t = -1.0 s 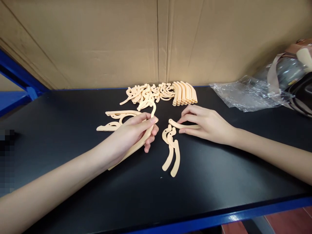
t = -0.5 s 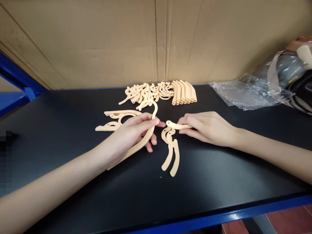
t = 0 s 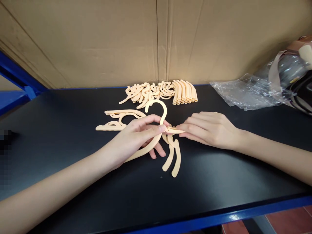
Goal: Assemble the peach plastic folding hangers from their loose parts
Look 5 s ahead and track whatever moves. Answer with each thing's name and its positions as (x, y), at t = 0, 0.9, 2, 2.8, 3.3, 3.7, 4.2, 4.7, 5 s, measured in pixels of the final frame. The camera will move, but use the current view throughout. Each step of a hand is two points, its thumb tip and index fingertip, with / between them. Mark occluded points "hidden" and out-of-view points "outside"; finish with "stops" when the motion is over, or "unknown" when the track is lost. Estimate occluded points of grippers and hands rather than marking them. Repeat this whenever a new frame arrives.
peach hanger half with hook: (155, 141) (157, 146) (159, 134) (155, 141) (155, 140) (155, 142) (156, 143) stops
left hand: (169, 128)/(171, 131) (173, 134)/(177, 138) (169, 128)/(177, 124) (166, 126)/(172, 131) (166, 124)/(169, 144) (170, 126)/(176, 134) (171, 127)/(177, 134) (171, 131)/(176, 141) (174, 134)/(173, 143)
right hand: (181, 134)/(180, 128) (185, 134)/(181, 131) (181, 139)/(177, 129) (181, 135)/(174, 129) (181, 134)/(175, 127) (181, 136)/(179, 129) (181, 135)/(177, 128) (182, 135)/(177, 129) (184, 135)/(175, 131)

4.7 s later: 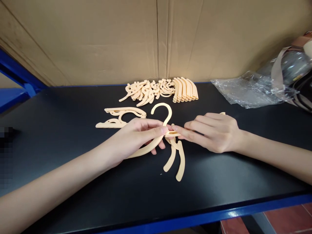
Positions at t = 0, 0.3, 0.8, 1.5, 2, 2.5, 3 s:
peach hanger half with hook: (156, 141) (157, 143) (159, 136) (162, 137) (162, 139) (172, 141) (179, 138)
peach folding hanger arm: (190, 131) (191, 133) (190, 131) (191, 128) (181, 118) (185, 110) (190, 104)
left hand: (171, 129)/(176, 139) (174, 132)/(172, 141) (170, 127)/(178, 124) (170, 137)/(161, 147) (174, 143)/(161, 145) (173, 144)/(166, 140) (172, 142)/(169, 135)
right hand: (182, 133)/(177, 127) (184, 134)/(175, 129) (181, 135)/(176, 125) (180, 136)/(180, 128) (181, 134)/(179, 125) (185, 122)/(183, 119) (196, 113)/(187, 114)

